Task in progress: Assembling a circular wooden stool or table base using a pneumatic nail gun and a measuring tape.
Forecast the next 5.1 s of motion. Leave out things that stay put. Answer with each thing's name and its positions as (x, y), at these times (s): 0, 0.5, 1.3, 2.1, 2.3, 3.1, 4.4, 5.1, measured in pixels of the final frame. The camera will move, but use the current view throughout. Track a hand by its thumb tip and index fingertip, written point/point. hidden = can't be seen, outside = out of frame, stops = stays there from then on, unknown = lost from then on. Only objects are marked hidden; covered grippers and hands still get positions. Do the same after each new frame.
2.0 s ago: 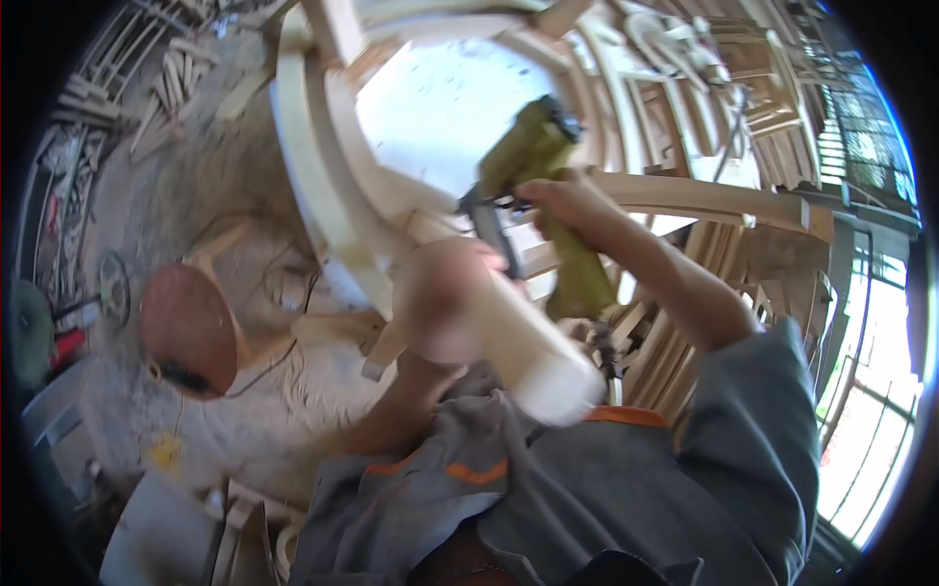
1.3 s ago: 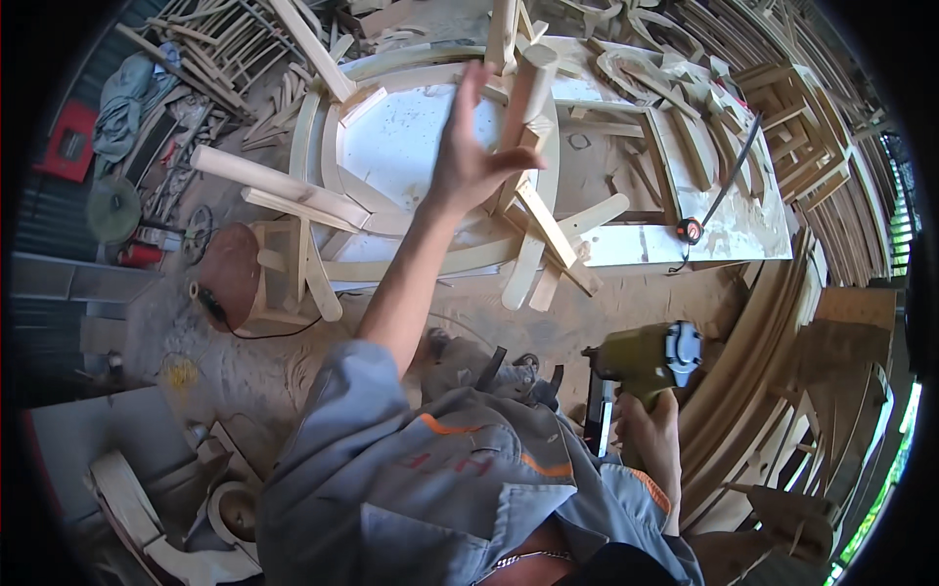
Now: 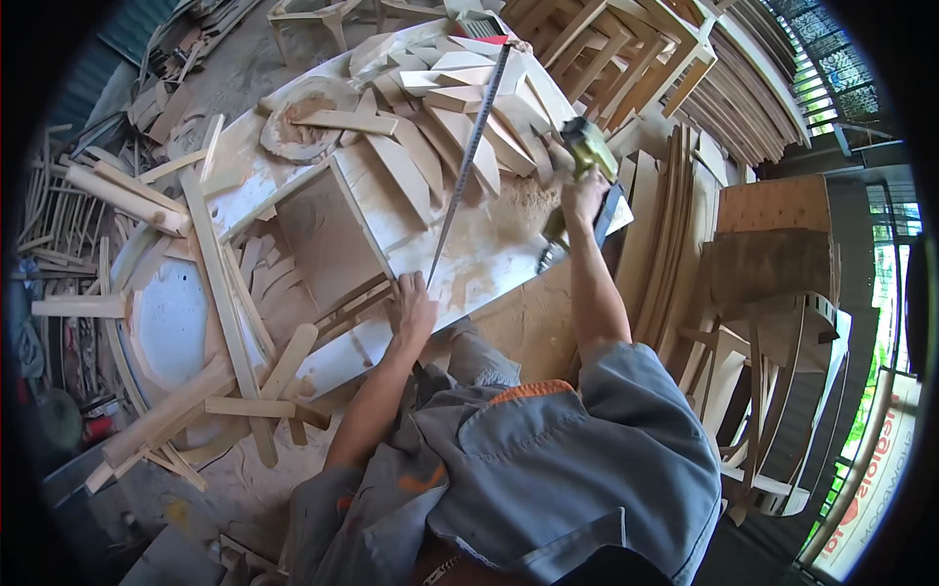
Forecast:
olive-green pneumatic nail gun: (584, 183) (543, 199) (543, 199) hidden hidden hidden hidden hidden
orange and black tape measure: (417, 297) (406, 293) (259, 83) (84, 103) (83, 126) (79, 128) (123, 162) (79, 168)
left hand: (439, 298)/(418, 275) (387, 258)/(378, 245) unknown
right hand: (573, 177)/(596, 167) (412, 244)/(388, 273) (266, 109)/(236, 113) (83, 103)/(73, 112) (85, 107)/(75, 114) (74, 145)/(69, 140) (96, 176)/(108, 174) (64, 182)/(85, 155)

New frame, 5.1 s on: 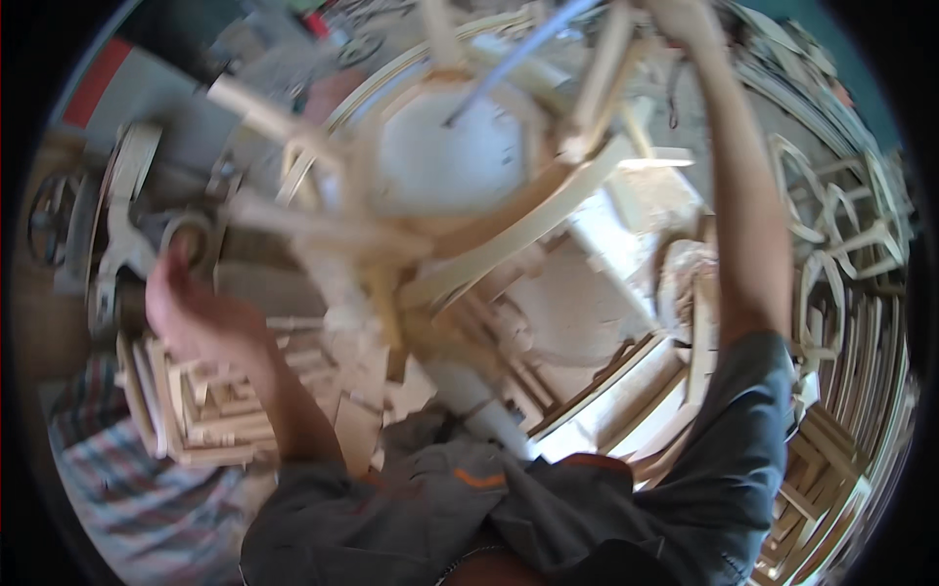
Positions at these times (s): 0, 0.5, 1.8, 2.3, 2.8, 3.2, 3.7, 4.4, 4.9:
orange and black tape measure: (646, 6) (686, 58) hidden hidden hidden (704, 44) (813, 73) outside outside
left hand: (190, 252)/(191, 216) (262, 202)/(304, 209) (217, 205)/(310, 221) (220, 195)/(309, 229) (214, 212)/(295, 236) (237, 180)/(318, 214) (240, 20)/(196, 1) (248, 179)/(262, 182) (235, 203)/(239, 209)
right hand: outside/(663, 13) outside/(666, 25) outside/(688, 14) outside/(683, 17) outside/(678, 20) (644, 11)/(680, 28) (814, 114)/(800, 83) outside outside

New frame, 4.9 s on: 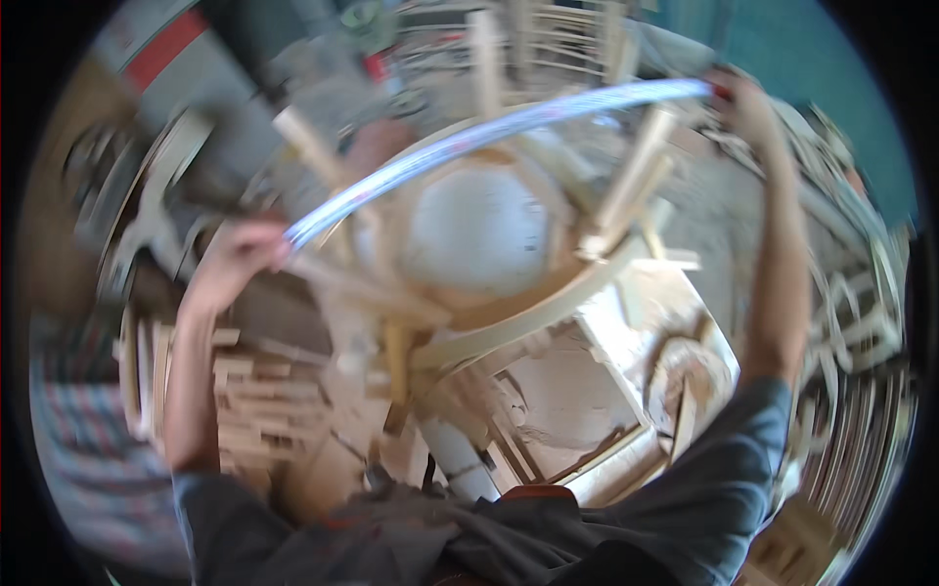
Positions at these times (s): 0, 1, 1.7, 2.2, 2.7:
orange and black tape measure: (720, 91) (623, 466) (588, 545) (587, 553) (587, 553)
left hand: (289, 245)/(290, 250) (122, 202)/(136, 157) (477, 517)/(510, 517) (202, 292)/(244, 287) (276, 215)/(357, 255)
right hand: (718, 95)/(711, 80) (612, 479)/(615, 460) (588, 539)/(609, 555) outside outside

